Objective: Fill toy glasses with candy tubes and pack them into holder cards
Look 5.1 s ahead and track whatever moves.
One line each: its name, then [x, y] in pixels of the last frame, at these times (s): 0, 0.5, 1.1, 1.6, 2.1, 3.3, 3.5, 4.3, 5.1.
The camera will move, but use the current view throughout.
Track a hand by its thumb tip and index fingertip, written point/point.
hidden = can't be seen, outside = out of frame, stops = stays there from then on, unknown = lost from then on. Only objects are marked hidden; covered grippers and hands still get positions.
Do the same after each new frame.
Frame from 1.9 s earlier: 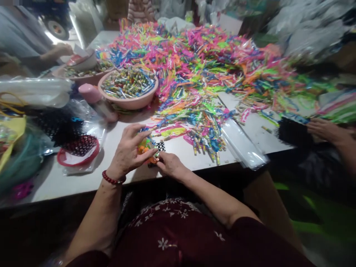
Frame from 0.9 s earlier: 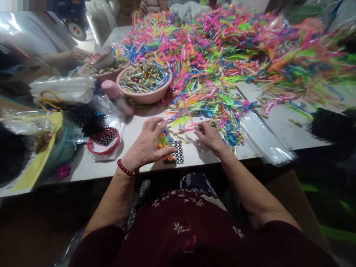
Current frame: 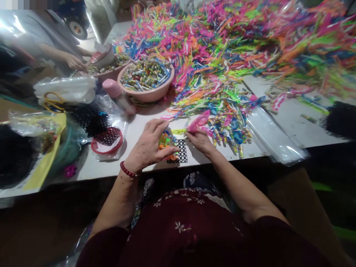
pink toy glasses: [199, 122] [174, 133] [175, 132] [171, 132] [171, 133] [172, 136] hidden hidden hidden
yellow toy glasses: hidden hidden hidden hidden [200, 123] [183, 133] [175, 136] [174, 133] hidden
right hand: [184, 134]/[186, 138] [180, 139]/[179, 138] [183, 138]/[178, 134] [196, 128]/[188, 125] [203, 117]/[201, 113] [183, 142]/[180, 141] [181, 142]/[179, 143] [199, 122]/[201, 121] [182, 142]/[180, 141]

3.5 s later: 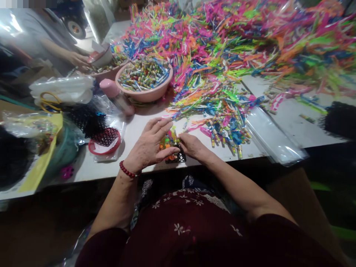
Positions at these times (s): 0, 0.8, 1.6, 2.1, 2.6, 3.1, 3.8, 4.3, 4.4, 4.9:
green toy glasses: hidden hidden [182, 131] [177, 138] [173, 143] [171, 138] [169, 139] hidden hidden hidden
blue toy glasses: hidden hidden hidden hidden hidden [216, 128] [184, 131] [175, 140] [175, 140] hidden
right hand: [180, 143]/[178, 143] [198, 122]/[200, 121] [181, 143]/[179, 142] [180, 144]/[180, 146] [176, 148]/[177, 147] [218, 116]/[215, 117] [182, 145]/[181, 142] [179, 149]/[178, 149] [178, 149]/[176, 149] [217, 119]/[213, 116]

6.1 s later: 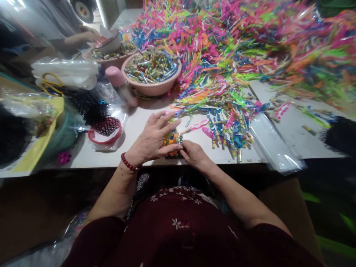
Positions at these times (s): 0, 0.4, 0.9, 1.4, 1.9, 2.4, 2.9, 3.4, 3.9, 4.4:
blue toy glasses: hidden hidden [212, 127] [191, 138] hidden hidden hidden hidden hidden hidden
pink toy glasses: hidden hidden hidden hidden hidden [232, 118] [208, 115] [185, 122] [182, 128] [182, 127]
left hand: [182, 148]/[184, 121] [180, 147]/[184, 119] [179, 145]/[187, 128] [181, 147]/[183, 134] [183, 148]/[187, 130] [181, 142]/[176, 142] [186, 141]/[185, 120] [187, 139]/[186, 113] [188, 138]/[186, 115] [190, 139]/[188, 114]
right hand: [182, 150]/[182, 151] [180, 150]/[178, 148] [215, 132]/[215, 130] [183, 152]/[183, 151] unknown

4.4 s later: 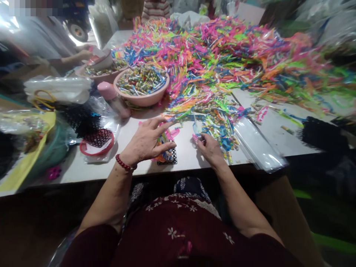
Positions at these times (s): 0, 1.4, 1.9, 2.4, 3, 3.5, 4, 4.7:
blue toy glasses: [196, 128] [174, 134] hidden hidden hidden hidden hidden hidden
blue toy glasses: hidden hidden [207, 134] [198, 126] [170, 136] [169, 138] hidden hidden
pink toy glasses: hidden [201, 141] [201, 141] [201, 141] [201, 141] [201, 141] [201, 141] [192, 134]
right hand: [196, 141]/[196, 138] [175, 143]/[175, 144] [191, 142]/[191, 137] [198, 139]/[198, 139] [176, 145]/[174, 146] [176, 146]/[174, 144] [210, 144]/[208, 146] [203, 149]/[201, 147]

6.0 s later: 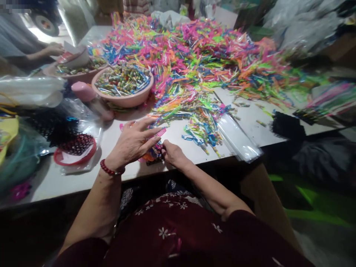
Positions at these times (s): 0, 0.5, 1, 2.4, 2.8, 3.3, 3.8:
black perforated holder card: [156, 155] [158, 157] [156, 157] [156, 158] [155, 159] [162, 148] [161, 149]
pink toy glasses: [160, 136] [157, 140] [150, 140] hidden hidden hidden hidden
blue toy glasses: [190, 133] [189, 138] [160, 147] hidden hidden hidden hidden
right hand: [164, 150]/[163, 147] [197, 146]/[197, 143] [167, 151]/[165, 150] [168, 152]/[169, 149] [167, 155]/[166, 155] [167, 159]/[167, 154] [165, 160]/[163, 153]

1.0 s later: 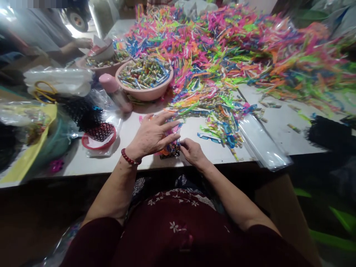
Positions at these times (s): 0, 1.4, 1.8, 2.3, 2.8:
black perforated holder card: [171, 151] [171, 152] [170, 153] [177, 143] [176, 143]
left hand: [179, 135]/[181, 122] [179, 136]/[178, 128] [178, 135]/[178, 127] [174, 137]/[180, 124] [171, 134]/[177, 122]
right hand: [180, 146]/[178, 146] [182, 148]/[182, 145] [181, 151]/[179, 151] [180, 155]/[180, 150] [177, 155]/[176, 148]

